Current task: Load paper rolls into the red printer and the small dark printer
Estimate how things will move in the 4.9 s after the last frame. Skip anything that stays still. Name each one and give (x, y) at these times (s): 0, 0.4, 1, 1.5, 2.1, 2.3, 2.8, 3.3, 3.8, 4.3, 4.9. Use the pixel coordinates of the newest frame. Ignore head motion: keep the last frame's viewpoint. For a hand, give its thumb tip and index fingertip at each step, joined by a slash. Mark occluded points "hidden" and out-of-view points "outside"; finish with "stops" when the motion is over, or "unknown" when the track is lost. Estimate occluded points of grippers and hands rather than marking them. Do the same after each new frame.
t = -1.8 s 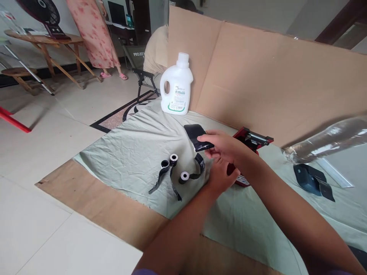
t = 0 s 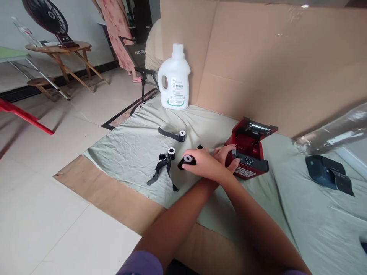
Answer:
black paper roll with white core: (188, 160) (226, 143) (268, 155) (252, 154) (259, 154) (263, 158) (265, 156) hidden hidden hidden hidden
right hand: (184, 165)/(185, 163) (219, 139)/(219, 138) (257, 147)/(256, 146) (248, 145)/(241, 144) (249, 145)/(245, 148) (275, 134)/(269, 138) (273, 144)/(269, 143) (264, 155)/(265, 142) (261, 157)/(262, 143) (269, 155)/(263, 145) (266, 159)/(262, 146)

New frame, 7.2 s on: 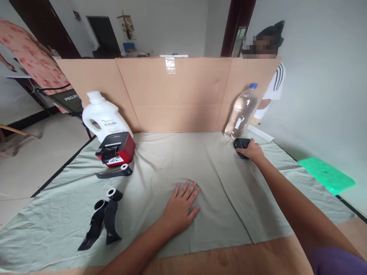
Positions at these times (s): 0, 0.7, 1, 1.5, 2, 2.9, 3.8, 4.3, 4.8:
small dark printer: (243, 147) (185, 164) (181, 166) (183, 168) stops
left hand: (198, 208)/(200, 190) (200, 220)/(201, 199) (200, 220)/(201, 200) (169, 170)/(170, 167) (175, 165)/(175, 165) (177, 163)/(175, 165) (176, 156)/(178, 151) (176, 155)/(177, 150) (183, 161)/(185, 157)
right hand: (237, 148)/(250, 141) (180, 166)/(188, 154) (175, 168)/(185, 154) (189, 154)/(189, 148) (191, 155)/(190, 149) (191, 155)/(191, 148) (189, 157)/(189, 149) (193, 154)/(190, 150) (196, 153)/(192, 149)

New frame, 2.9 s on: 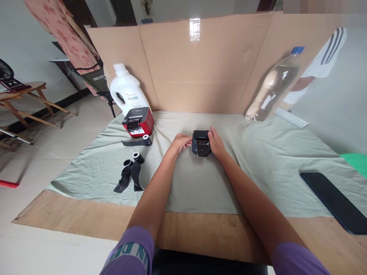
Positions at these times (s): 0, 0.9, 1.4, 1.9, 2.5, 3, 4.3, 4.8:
black paper roll with white core: (127, 166) (127, 166) (127, 166) (127, 166) (127, 166) (127, 166) (120, 167) (188, 138)
black paper roll with white core: hidden (201, 138) (201, 138) (201, 135) (167, 127) (126, 143) (131, 151) (131, 151)
left hand: (193, 140)/(192, 141) (194, 132)/(195, 129) (193, 131)/(195, 128) (200, 137)/(202, 135) (169, 133)/(167, 132) (131, 146)/(115, 149) (119, 161)/(120, 160) (180, 134)/(181, 134)
right hand: (209, 132)/(209, 126) (207, 133)/(207, 127) (211, 131)/(208, 128) (214, 130)/(210, 128) (221, 128)/(216, 128) (219, 129)/(215, 128) (218, 129)/(215, 128) (198, 131)/(194, 127)

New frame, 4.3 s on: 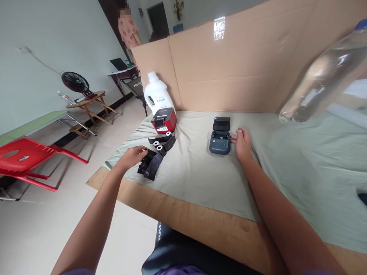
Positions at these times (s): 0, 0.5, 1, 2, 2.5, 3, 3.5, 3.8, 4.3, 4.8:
black paper roll with white core: (147, 157) (204, 136) (220, 135) (219, 135) (219, 135) (218, 136) hidden hidden hidden hidden
left hand: (147, 151)/(148, 151) (197, 132)/(199, 132) (218, 148)/(214, 136) (216, 151)/(218, 140) stops
right hand: (239, 129)/(236, 128) (214, 130)/(211, 126) (225, 132)/(221, 130) (220, 135)/(218, 133) (218, 134)/(216, 133) (220, 127)/(226, 126) (220, 135)/(218, 130) stops

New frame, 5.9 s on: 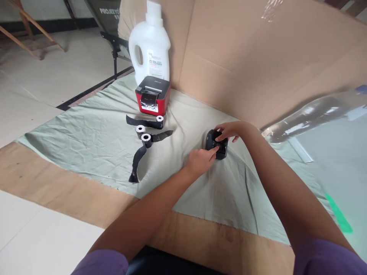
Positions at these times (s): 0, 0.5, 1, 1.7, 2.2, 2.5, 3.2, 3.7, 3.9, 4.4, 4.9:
small dark printer: (217, 144) (217, 144) (218, 144) (218, 146) (216, 144) (216, 144) (219, 146) (217, 146) (219, 145) (229, 146) (239, 147)
left hand: (214, 154)/(217, 147) (214, 154)/(218, 147) (215, 154)/(218, 147) (216, 155)/(220, 148) (216, 156)/(216, 156) (215, 156)/(218, 152) (210, 143)/(212, 137) (218, 139)/(214, 129) (219, 138)/(214, 130) (212, 136)/(212, 138) (215, 140)/(215, 143)
right hand: (216, 143)/(214, 131) (216, 142)/(215, 131) (214, 141)/(216, 131) (207, 138)/(212, 125) (212, 143)/(220, 132) (220, 144)/(215, 138) (226, 144)/(219, 141) (224, 143)/(224, 132) (225, 140)/(224, 132) unknown

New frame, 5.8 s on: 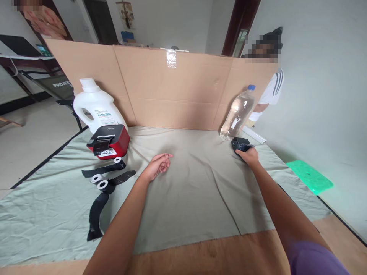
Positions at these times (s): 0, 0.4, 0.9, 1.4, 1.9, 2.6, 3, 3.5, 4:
red printer with black lid: (110, 142) (110, 142) (110, 142) (111, 141) (127, 130) (176, 161) (178, 161) stops
left hand: (169, 156)/(172, 157) (164, 172)/(170, 172) (93, 139)/(93, 139) (95, 139)/(100, 139) (108, 134)/(111, 125) (161, 165)/(158, 152) (164, 166)/(160, 153) (165, 167)/(163, 154) (163, 166)/(163, 169)
right hand: (235, 150)/(247, 145) (214, 151)/(232, 142) (113, 152)/(120, 139) (114, 150)/(118, 136) (128, 146)/(139, 123) (180, 178)/(187, 157) stops

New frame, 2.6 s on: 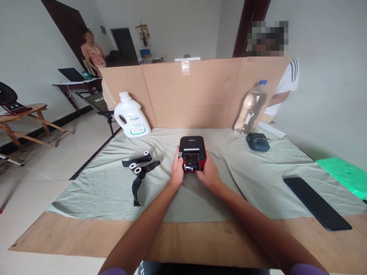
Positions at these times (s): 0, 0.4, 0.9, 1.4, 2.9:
left hand: (181, 156)/(178, 145) (183, 157)/(180, 146) (184, 157)/(182, 148) (183, 156)/(182, 160) (184, 160)/(183, 151)
right hand: (197, 167)/(202, 149) (199, 168)/(204, 150) (198, 169)/(206, 150) (200, 168)/(203, 151) (196, 154)/(193, 155)

